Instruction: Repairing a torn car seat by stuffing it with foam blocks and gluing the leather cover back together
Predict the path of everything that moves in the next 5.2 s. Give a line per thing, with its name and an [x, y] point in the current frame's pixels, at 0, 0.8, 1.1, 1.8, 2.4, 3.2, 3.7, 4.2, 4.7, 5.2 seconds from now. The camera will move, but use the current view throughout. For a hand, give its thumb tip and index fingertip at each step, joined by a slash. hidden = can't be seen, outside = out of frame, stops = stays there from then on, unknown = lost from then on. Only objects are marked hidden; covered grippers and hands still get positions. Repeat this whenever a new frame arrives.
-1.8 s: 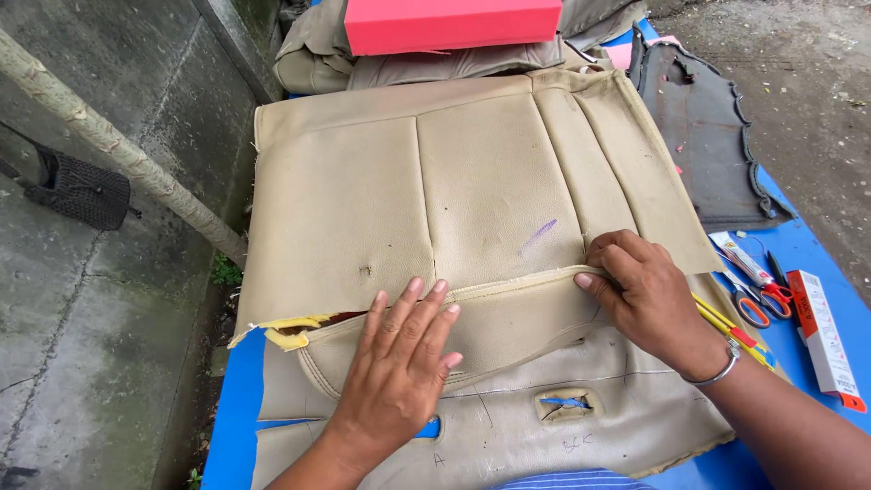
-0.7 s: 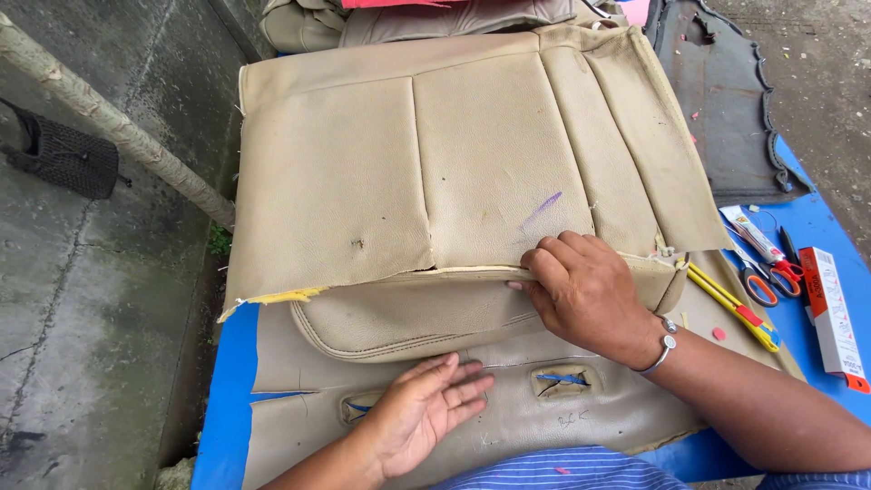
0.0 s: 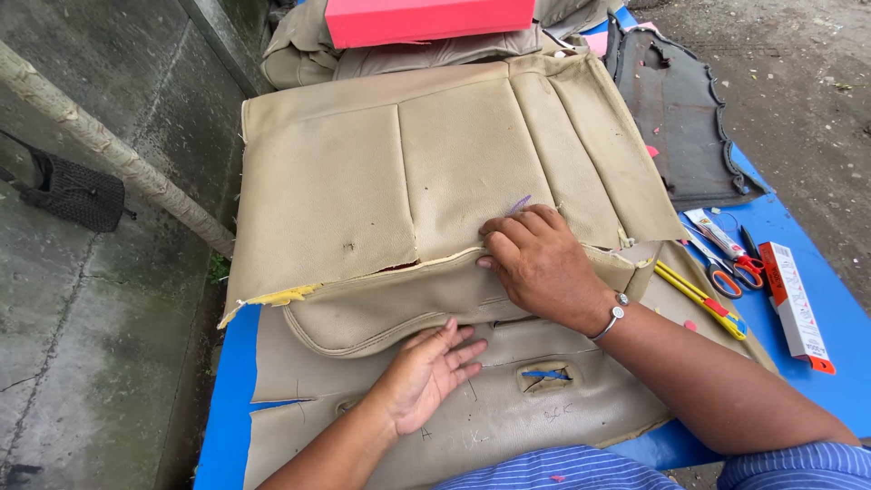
left hand: [444, 313]/[455, 317] [441, 296]/[456, 300] [433, 304]/[427, 265] [427, 279]/[418, 261] [352, 304]/[334, 298] [313, 275]/[302, 276] [477, 264]/[481, 220] [483, 273]/[493, 240] [497, 267]/[496, 264] [504, 256]/[517, 230]
right hand: [479, 253]/[493, 244] [478, 235]/[488, 226] [480, 251]/[490, 240] [481, 252]/[488, 247] [482, 249]/[489, 246] [479, 249]/[494, 245] [498, 267]/[505, 249] [552, 273]/[564, 259] [554, 253]/[564, 260] [550, 246]/[561, 233]

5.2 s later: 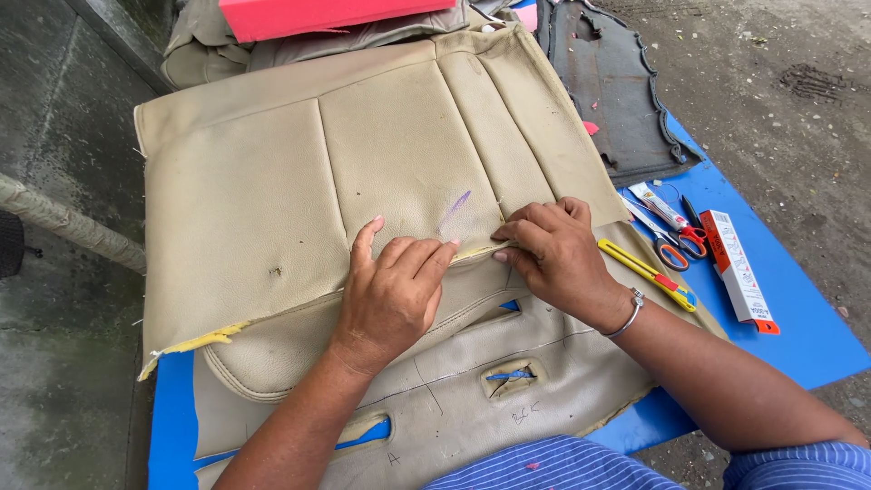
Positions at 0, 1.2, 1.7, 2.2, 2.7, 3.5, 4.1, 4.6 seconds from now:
glue tube with red nozzle: [663, 211] [710, 170] [537, 268] [547, 256] [510, 252] [492, 278] [511, 222] [431, 259]
left hand: [445, 267]/[455, 240] [460, 270]/[456, 252] [466, 281]/[455, 248] [463, 247]/[467, 234] [447, 238]/[455, 213] [432, 229]/[449, 215] [383, 229]/[400, 217] [369, 229]/[401, 203]
right hand: [492, 249]/[502, 235] [671, 208]/[681, 186] [494, 275]/[496, 257] [504, 252]/[506, 239] [473, 243]/[471, 232] [462, 254]/[459, 250] [470, 227]/[474, 212] [408, 255]/[400, 239]

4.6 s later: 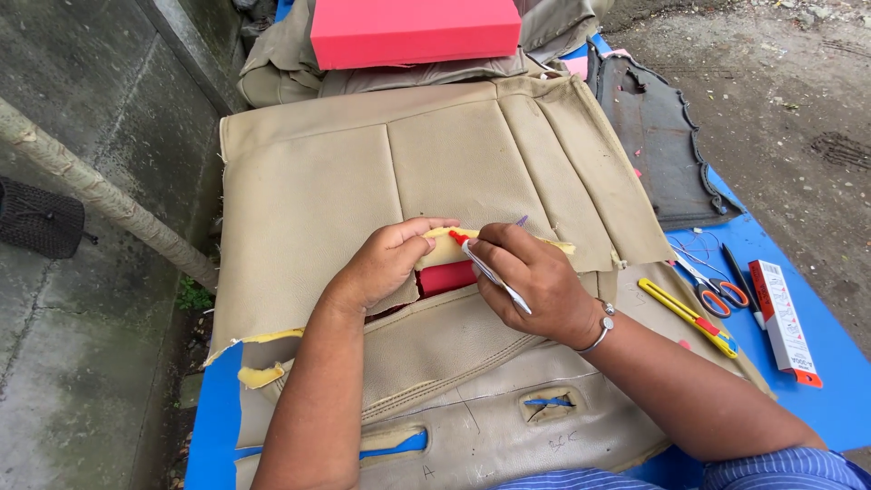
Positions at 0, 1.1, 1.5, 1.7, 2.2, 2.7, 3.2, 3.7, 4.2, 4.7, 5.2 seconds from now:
glue tube with red nozzle: [494, 274] [514, 268] [527, 282] [538, 274] [668, 227] [649, 233] [636, 246] [628, 312] [603, 337] stops
left hand: [433, 242]/[463, 221] [433, 234]/[456, 219] [433, 233]/[455, 216] [431, 234]/[453, 217] [470, 268]/[488, 232] [507, 262]/[506, 236] [516, 279]/[519, 250] [480, 296]/[484, 243] [465, 283]/[481, 250] [470, 257]/[489, 249] [479, 284]/[485, 260]
right hand: [474, 267]/[469, 252] [492, 261]/[490, 248] [500, 270]/[496, 257] [511, 259]/[510, 246] [629, 237]/[619, 215] [580, 267]/[569, 243] [569, 275]/[561, 254] [620, 335]/[625, 329] [517, 305]/[506, 280] [512, 292]/[514, 291] [510, 277]/[522, 279]

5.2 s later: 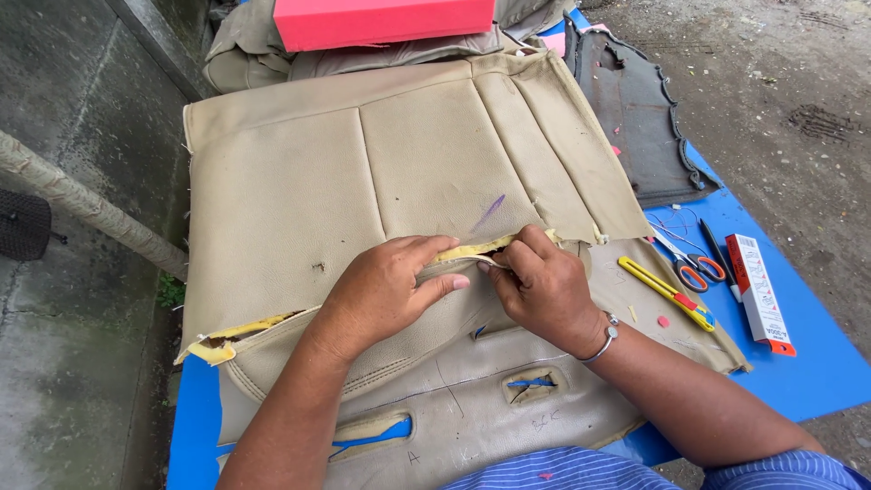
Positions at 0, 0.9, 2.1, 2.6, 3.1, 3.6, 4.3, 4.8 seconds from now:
glue tube with red nozzle: [567, 323] [567, 323] [567, 323] [567, 323] [567, 315] [567, 312] [602, 276] [596, 227]
left hand: [456, 271]/[463, 246] [445, 262]/[452, 253] [411, 291]/[415, 268] [411, 280]/[418, 274] [423, 291]/[422, 265] [416, 273]/[417, 268] [428, 272]/[437, 260] [484, 268]/[495, 233]
right hand: [490, 263]/[501, 264] [484, 251]/[494, 251] [464, 305]/[441, 285] [472, 284]/[472, 295] [473, 255]/[477, 268] [579, 317]/[582, 303] [558, 279]/[548, 246] [533, 241]/[530, 236]

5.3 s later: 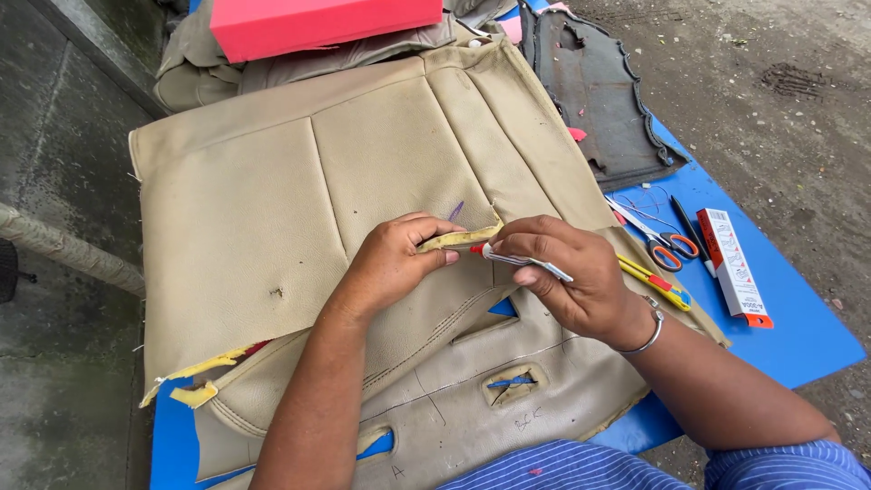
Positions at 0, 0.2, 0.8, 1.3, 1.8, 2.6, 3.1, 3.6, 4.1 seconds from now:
glue tube with red nozzle: [524, 261] [494, 293] [527, 280] [535, 281] [490, 256] [487, 252] [467, 260] [243, 407] [258, 357]
left hand: [459, 253]/[466, 231] [459, 254]/[466, 232] [458, 256]/[468, 235] [459, 258]/[468, 237] [448, 277]/[439, 222] [304, 324]/[295, 312] [266, 299]/[287, 280] [261, 301]/[285, 279] [265, 298]/[285, 274]
right hand: [512, 269]/[490, 251] [482, 305]/[473, 290] [521, 292]/[505, 278] [525, 291]/[521, 278] [491, 255]/[473, 238] [506, 253]/[482, 239] [482, 280]/[472, 249] [255, 423]/[233, 397] [282, 352]/[258, 343]

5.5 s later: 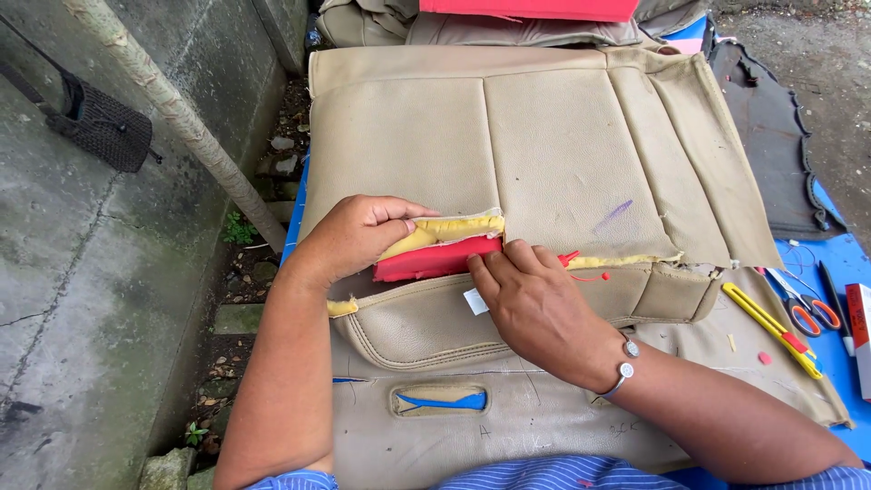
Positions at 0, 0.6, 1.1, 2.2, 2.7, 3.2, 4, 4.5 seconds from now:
beige leather seat cover: [517, 191] [518, 185] [522, 184] [541, 184] stops
glue tube with red nozzle: [514, 282] [524, 257] [589, 245] [641, 266] [664, 261] [668, 259] [713, 266] [715, 278]
left hand: [415, 226]/[440, 214] [436, 246]/[457, 235] [465, 259]/[453, 251] [538, 256]/[552, 248] [540, 263]/[548, 251] [574, 254]/[570, 255] [568, 254]/[571, 253] [567, 260]/[571, 252]
right hand: [494, 290]/[475, 263] [503, 249]/[489, 254] [559, 259]/[546, 222] [626, 251]/[604, 262] [646, 254]/[622, 254] [651, 266]/[629, 249] [682, 265]/[673, 252] [693, 276]/[679, 267]

